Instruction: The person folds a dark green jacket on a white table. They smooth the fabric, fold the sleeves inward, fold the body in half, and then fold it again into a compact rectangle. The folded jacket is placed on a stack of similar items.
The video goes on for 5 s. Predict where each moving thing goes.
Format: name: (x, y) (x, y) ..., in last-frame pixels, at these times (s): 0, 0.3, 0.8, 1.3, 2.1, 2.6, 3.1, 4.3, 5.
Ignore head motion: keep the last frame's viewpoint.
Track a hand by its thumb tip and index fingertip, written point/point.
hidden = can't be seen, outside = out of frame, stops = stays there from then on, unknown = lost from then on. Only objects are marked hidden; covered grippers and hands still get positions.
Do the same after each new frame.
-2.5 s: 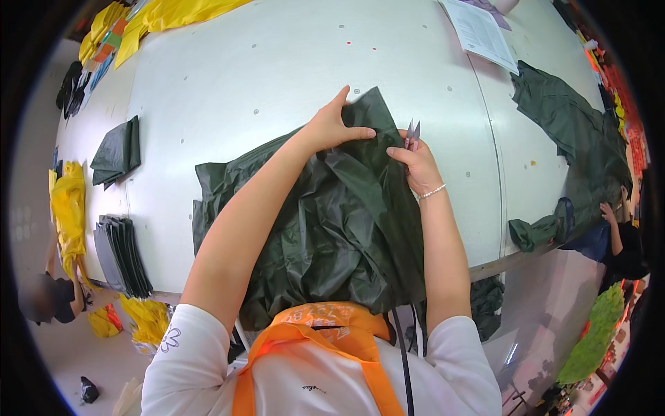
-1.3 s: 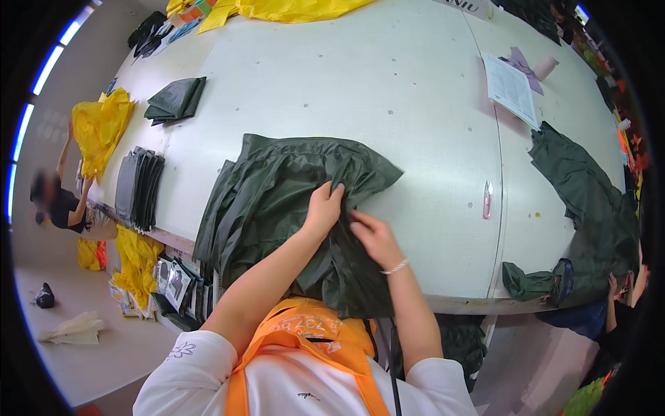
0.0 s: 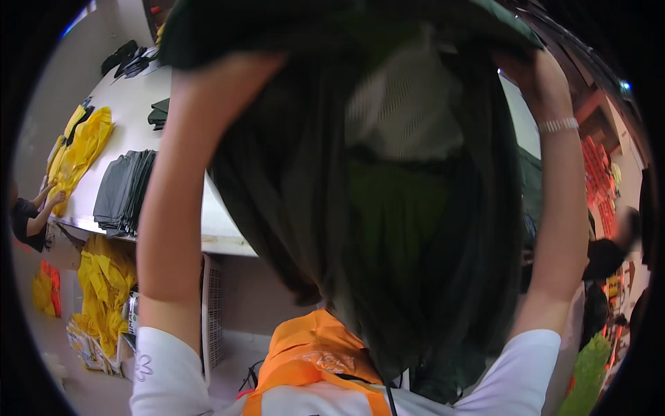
dark green rain jacket: (379, 177) (348, 136) (306, 158) (292, 180) (310, 149) (315, 159) (316, 155) (261, 125) (248, 115)
small thread snips: (454, 179) (454, 179) (454, 179) (463, 189) (411, 186) (344, 184) (350, 182) (212, 153) (227, 138)
left hand: (272, 70)/(259, 32) (311, 59)/(293, 29) (273, 185)/(263, 160) (190, 238)/(196, 248) (324, 206)/(331, 192) (324, 228)/(325, 232) (336, 211)/(340, 220) (178, 173)/(186, 172) (196, 155)/(201, 156)
right hand: (525, 37)/(506, 28) (382, 74)/(386, 60) (331, 188)/(339, 164) (457, 196)/(463, 200) (363, 172)/(352, 190) (330, 194)/(336, 202) (336, 190)/(343, 199) (210, 160)/(210, 160) (216, 149)/(216, 152)

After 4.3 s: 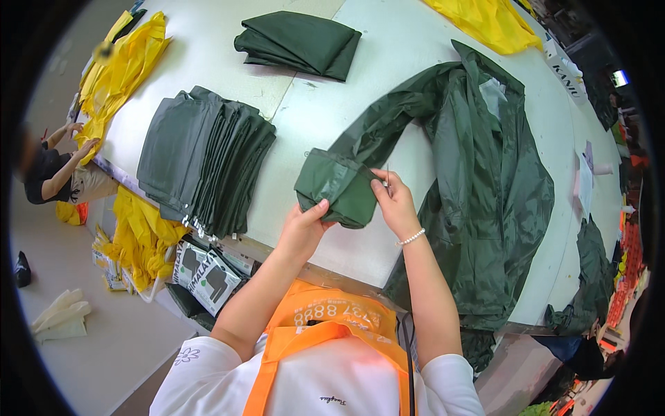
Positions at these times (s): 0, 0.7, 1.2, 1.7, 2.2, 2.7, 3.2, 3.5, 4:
dark green rain jacket: (478, 187) (475, 173) (482, 179) (485, 180) (491, 172) stops
small thread snips: (387, 180) (426, 177) (427, 197) (418, 192) (413, 199) (423, 194) (426, 194) (428, 194) (442, 200)
left hand: (323, 198)/(328, 185) (365, 185)/(369, 182) (382, 186)/(387, 187) (392, 204)/(394, 176) (386, 207)/(388, 198) (383, 200)/(385, 192) (386, 189)/(387, 182) stops
right hand: (374, 181)/(371, 173) (402, 188)/(398, 187) (407, 193)/(409, 175) (407, 192)/(414, 184) (402, 208)/(406, 205) (403, 204)/(405, 197) (442, 189)/(439, 188) (413, 203)/(421, 198) (416, 220)/(425, 197)

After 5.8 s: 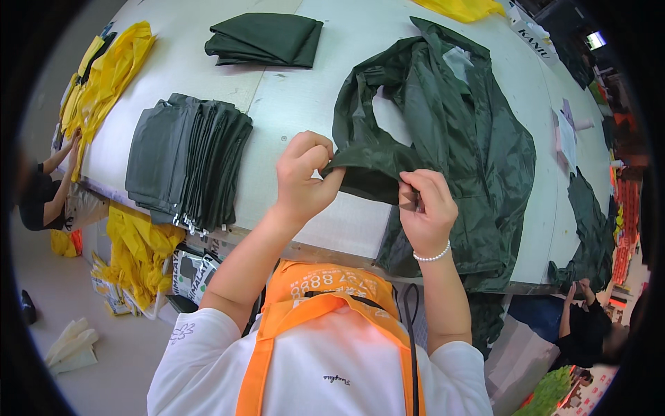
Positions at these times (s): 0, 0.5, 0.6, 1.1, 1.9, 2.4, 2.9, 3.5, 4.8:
dark green rain jacket: (465, 151) (465, 157) (468, 157) (467, 160) (481, 189) (510, 216) (527, 218) stops
small thread snips: (414, 198) (414, 217) (416, 204) (412, 182) (498, 263) (534, 263) (543, 260) (538, 258) (536, 261)
left hand: (337, 166)/(323, 163) (347, 178)/(350, 174) (351, 181)/(354, 179) (356, 194)/(352, 189) (481, 274)/(501, 243) (515, 263)/(520, 255) (537, 240)/(534, 246) (531, 246)/(530, 244) (529, 256)/(527, 249)
right hand: (404, 183)/(409, 176) (390, 205)/(394, 192) (383, 198)/(388, 186) (391, 183)/(385, 190) (488, 266)/(492, 255) (524, 262)/(528, 256) (537, 256)/(538, 251) (535, 251)/(536, 250) (535, 263)/(535, 261)

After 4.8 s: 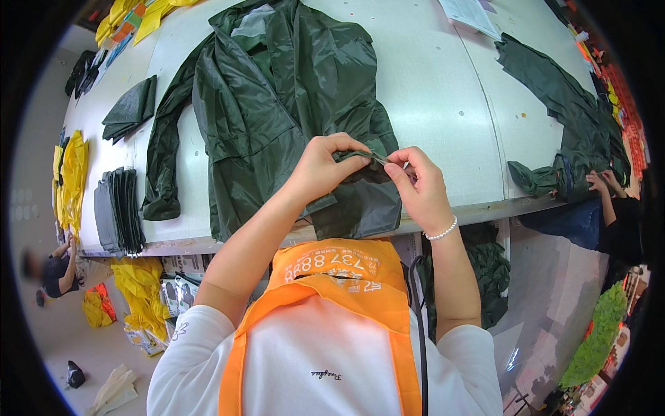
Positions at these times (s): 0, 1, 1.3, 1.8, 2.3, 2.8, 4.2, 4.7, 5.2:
dark green rain jacket: (291, 114) (292, 115) (294, 115) (288, 116) (287, 116) (289, 117) (292, 128) stops
small thread snips: (391, 164) (401, 167) (411, 170) (420, 168) (395, 151) (338, 197) (447, 214) (465, 189) (399, 196)
left hand: (364, 162)/(364, 155) (361, 164)/(364, 157) (342, 156)/(346, 150) (333, 194)/(323, 185) (341, 204)/(337, 144) (318, 123)/(306, 122) (341, 173)/(343, 159) (345, 178)/(344, 177) (357, 186)/(355, 186)
right hand: (388, 168)/(392, 165) (386, 170)/(391, 167) (394, 160)/(406, 157) (391, 161)/(395, 145) (367, 163)/(371, 150) (336, 179)/(348, 177) (423, 200)/(437, 207) (444, 185)/(452, 180) (384, 198)/(395, 187)

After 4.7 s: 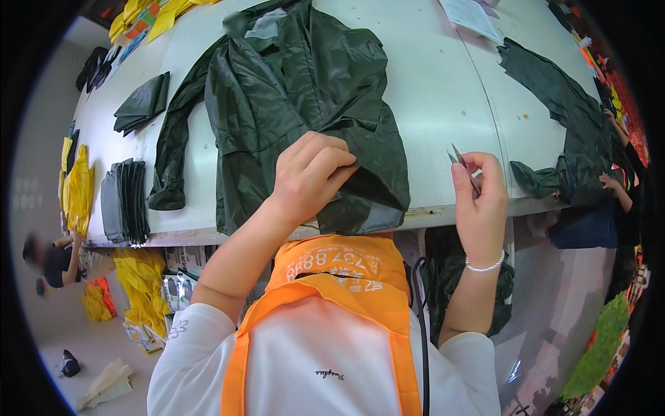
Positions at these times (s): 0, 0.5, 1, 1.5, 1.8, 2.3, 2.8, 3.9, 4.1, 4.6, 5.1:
dark green rain jacket: (301, 114) (301, 113) (301, 109) (303, 130) (290, 132) (244, 147) (234, 150) (267, 151) (266, 154) (264, 157) (266, 161)
small thread snips: (464, 172) (400, 177) (414, 187) (480, 140) (477, 139) stops
left hand: (349, 163)/(347, 159) (360, 171)/(357, 167) (357, 190)/(345, 184) (292, 206)/(299, 212) (214, 212)/(218, 201) (156, 206)/(158, 190) (223, 199)/(234, 204) (291, 203)/(296, 213) (275, 208)/(282, 213) (279, 213)/(283, 217) (281, 216)/(283, 216)
right hand: (445, 171)/(453, 167) (386, 181)/(397, 172) (401, 188)/(403, 180) (471, 142)/(479, 135) (433, 123)/(436, 118) (363, 176)/(366, 172) (302, 180)/(301, 187) (304, 232)/(303, 236) (304, 224)/(304, 228) (291, 222)/(291, 226) (292, 224)/(292, 227)

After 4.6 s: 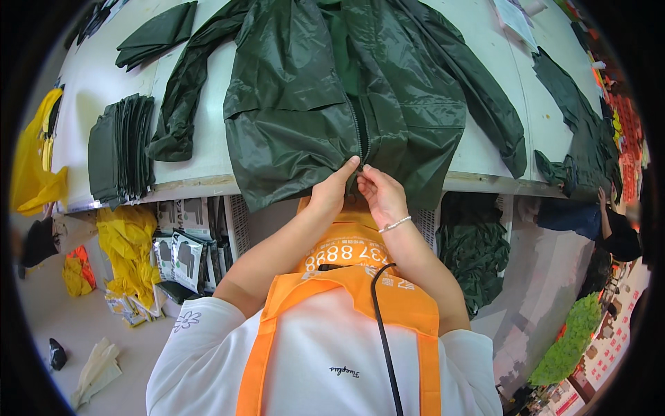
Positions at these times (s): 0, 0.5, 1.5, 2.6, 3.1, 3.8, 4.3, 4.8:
dark green rain jacket: (345, 94) (351, 98) (337, 101) (345, 104) (355, 94) (377, 79) (388, 85) (371, 94)
small thread snips: (511, 121) (511, 121) (511, 121) (511, 121) (511, 121) (511, 121) (508, 121) (469, 118)
left hand: (355, 156)/(353, 162) (362, 159)/(357, 161) (358, 204)/(350, 199) (343, 125)/(336, 129) (342, 120)/(341, 124) (355, 107)/(364, 87) (347, 115)/(347, 110) (346, 108)/(345, 106)
right hand: (368, 167)/(366, 172) (372, 169)/(371, 172) (363, 193)/(364, 191) (350, 145)/(352, 137) (355, 117)/(353, 120) (358, 112)/(354, 115) (513, 123)/(515, 116) (476, 108)/(477, 103)

